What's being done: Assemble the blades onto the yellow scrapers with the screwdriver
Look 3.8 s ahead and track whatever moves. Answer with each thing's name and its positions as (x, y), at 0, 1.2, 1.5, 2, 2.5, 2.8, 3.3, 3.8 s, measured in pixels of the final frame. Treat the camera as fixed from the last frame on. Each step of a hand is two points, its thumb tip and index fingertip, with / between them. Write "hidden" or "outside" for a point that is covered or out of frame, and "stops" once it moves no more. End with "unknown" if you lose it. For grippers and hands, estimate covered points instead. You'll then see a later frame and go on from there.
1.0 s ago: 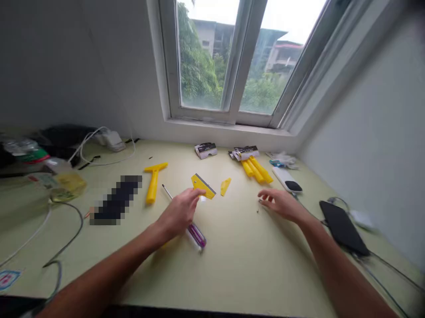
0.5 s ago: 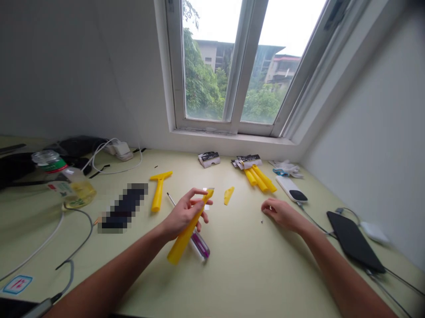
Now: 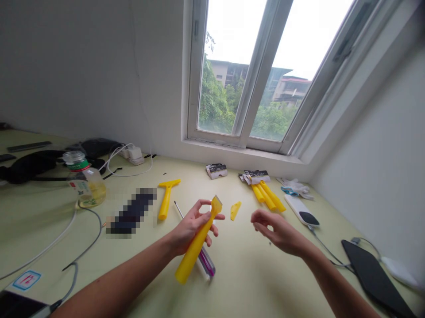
yellow scraper: (200, 238) (199, 242) (201, 241) (200, 237) (188, 217) (187, 216) (192, 223) (194, 230)
purple-handled screwdriver: (201, 253) (201, 253) (201, 253) (201, 253) (199, 246) (207, 241) (267, 193) (263, 187)
left hand: (212, 210)/(212, 206) (213, 214)/(212, 214) (219, 224)/(216, 212) (216, 213)/(212, 207) (200, 196)/(196, 189) (198, 195)/(195, 187) (205, 202)/(201, 195) (209, 206)/(206, 200)
right hand: (254, 223)/(254, 226) (219, 209)/(221, 204) (221, 208)/(220, 204) (223, 204)/(221, 199) (201, 275)/(212, 259) (223, 256)/(222, 253) (287, 180)/(281, 176) (287, 183)/(285, 175)

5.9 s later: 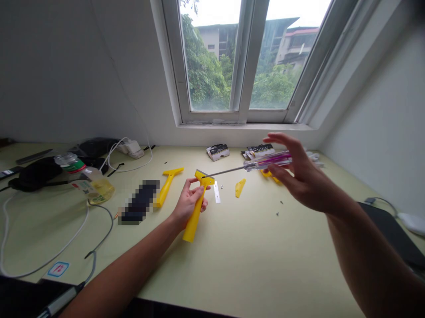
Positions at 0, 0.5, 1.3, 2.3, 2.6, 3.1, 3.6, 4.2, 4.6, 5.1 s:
yellow scraper: (197, 208) (196, 208) (195, 207) (195, 207) (195, 207) (193, 207) (181, 193) (191, 197) (191, 194) (171, 153)
purple-handled screwdriver: (256, 165) (252, 166) (247, 166) (246, 168) (246, 169) (245, 172) (221, 194) (207, 225) stops
black and white cardboard sleeve: (219, 154) (219, 154) (219, 154) (219, 154) (219, 154) (219, 154) (219, 154) (219, 154) (214, 152) (208, 170)
left hand: (206, 186)/(201, 181) (206, 185)/(199, 181) (205, 185)/(198, 181) (205, 186)/(199, 182) (206, 185)/(199, 182) (204, 184)/(198, 181) (180, 174)/(178, 166) (195, 180)/(192, 177) (196, 178)/(192, 177) (168, 140)/(163, 145)

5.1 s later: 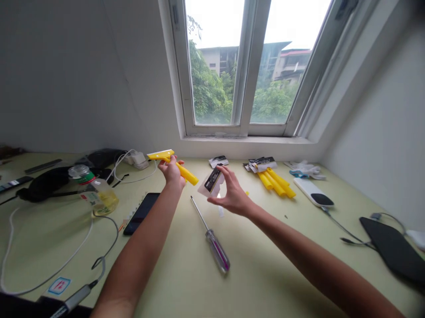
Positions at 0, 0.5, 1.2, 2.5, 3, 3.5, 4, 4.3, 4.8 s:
yellow scraper: (176, 165) (189, 166) (187, 167) (196, 173) (204, 167) (211, 175) (219, 176) (231, 187) (247, 208)
black and white cardboard sleeve: (212, 183) (217, 185) (220, 184) (221, 189) (222, 183) (219, 194) (223, 185) (226, 179) (233, 178)
left hand: (173, 153)/(169, 158) (181, 154)/(177, 156) (179, 155)/(175, 157) (199, 156)/(193, 159) (206, 153)/(203, 152) (214, 160)/(214, 156) (221, 164)/(227, 165) (202, 156)/(212, 153) (199, 149)/(210, 149)
right hand: (210, 197)/(216, 166) (212, 204)/(218, 172) (219, 199)/(233, 172) (235, 190)/(229, 173) (226, 185)/(232, 164) (225, 193)/(227, 170) (229, 184)/(231, 174) (235, 178)/(239, 171) (241, 175)/(245, 157)

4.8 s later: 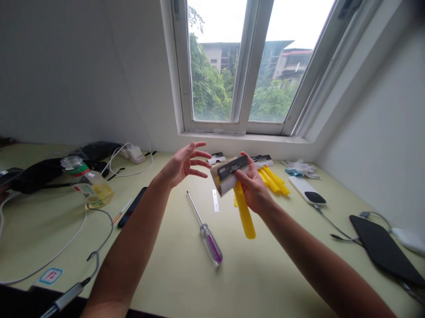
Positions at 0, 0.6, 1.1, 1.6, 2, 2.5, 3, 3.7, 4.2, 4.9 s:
yellow scraper: (242, 203) (234, 182) (231, 178) (241, 167) (237, 175) (239, 178) (242, 182) stops
black and white cardboard sleeve: (230, 174) (213, 161) (219, 167) (237, 162) (236, 168) stops
black and white cardboard sleeve: (216, 158) (216, 158) (216, 158) (216, 158) (216, 158) (216, 158) (208, 161) (199, 168) (195, 180) (197, 184)
left hand: (196, 144)/(208, 145) (214, 158)/(211, 160) (211, 167)/(208, 165) (203, 163)/(204, 165) (204, 164)/(204, 166) (203, 164)/(203, 167) (198, 162)/(200, 164) (203, 167)/(201, 164) (192, 172)/(196, 179) (198, 187)/(200, 181)
right hand: (237, 171)/(243, 154) (223, 185)/(233, 160) (234, 184)/(227, 171) (242, 173)/(240, 163) (240, 182)/(242, 177) (229, 173)/(230, 169) (204, 171)/(206, 166) (210, 171)/(208, 166) (228, 198)/(226, 199) (245, 189)/(244, 187)

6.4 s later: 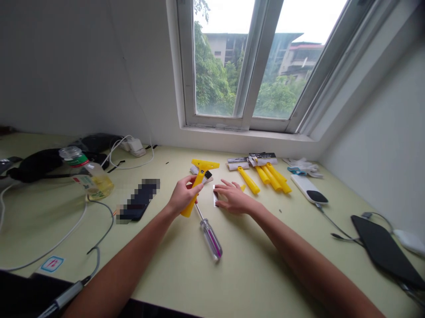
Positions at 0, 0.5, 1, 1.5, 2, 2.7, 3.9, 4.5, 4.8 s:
yellow scraper: (196, 187) (200, 189) (200, 189) (202, 191) (205, 195) (211, 215) (215, 217) (218, 221) (218, 227)
metal scraper blade: (215, 196) (218, 210) (223, 214) (225, 217) (238, 199) (226, 172) (224, 185) (229, 189) (230, 192)
left hand: (206, 184)/(203, 179) (211, 189)/(208, 184) (210, 190)/(208, 184) (211, 191)/(209, 185) (212, 189)/(211, 189) (227, 202)/(218, 199) (230, 211)/(224, 207) (234, 217)/(227, 212) (232, 215)/(227, 211)
right hand: (217, 204)/(212, 193) (219, 216)/(215, 202) (225, 216)/(227, 214) (231, 221)/(232, 218) (236, 200)/(233, 201) (234, 174)/(238, 162) (227, 188)/(226, 184) (229, 194)/(231, 195) (230, 196)/(230, 197)

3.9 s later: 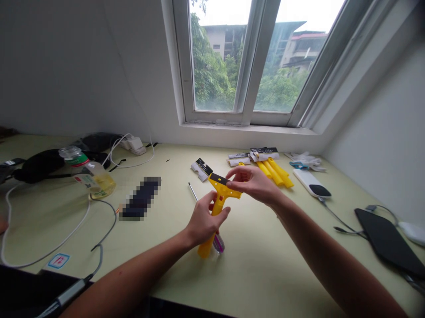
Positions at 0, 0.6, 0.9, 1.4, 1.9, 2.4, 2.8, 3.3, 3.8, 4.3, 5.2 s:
yellow scraper: (215, 214) (218, 218) (217, 224) (210, 232) (204, 227) (203, 229) (203, 230) (204, 230) (203, 229) (203, 230) (202, 233)
metal scraper blade: (224, 181) (229, 186) (230, 188) (227, 197) (219, 191) (219, 193) (218, 193) (220, 193) (219, 194) (219, 193) (217, 189)
yellow plastic clamp plate: (240, 187) (240, 187) (240, 187) (240, 187) (240, 187) (239, 195) (239, 178) (241, 180) (233, 189) (220, 198) (219, 201)
left hand: (232, 207)/(225, 204) (235, 213)/(228, 208) (234, 211)/(228, 207) (223, 194)/(222, 198) (216, 188)/(215, 195) (218, 189)/(217, 195) (218, 189)/(216, 196) (219, 190)/(218, 198) (217, 189)/(218, 198) (210, 185)/(218, 197) (222, 194)/(220, 200)
right hand: (227, 185)/(227, 181) (230, 190)/(232, 192) (231, 193)/(230, 194) (224, 199)/(228, 202) (245, 183)/(238, 179) (247, 193)/(244, 191) (245, 179)/(243, 178) (243, 178)/(246, 184) (229, 188)/(227, 186) (219, 193)/(218, 196) (223, 192)/(223, 198)

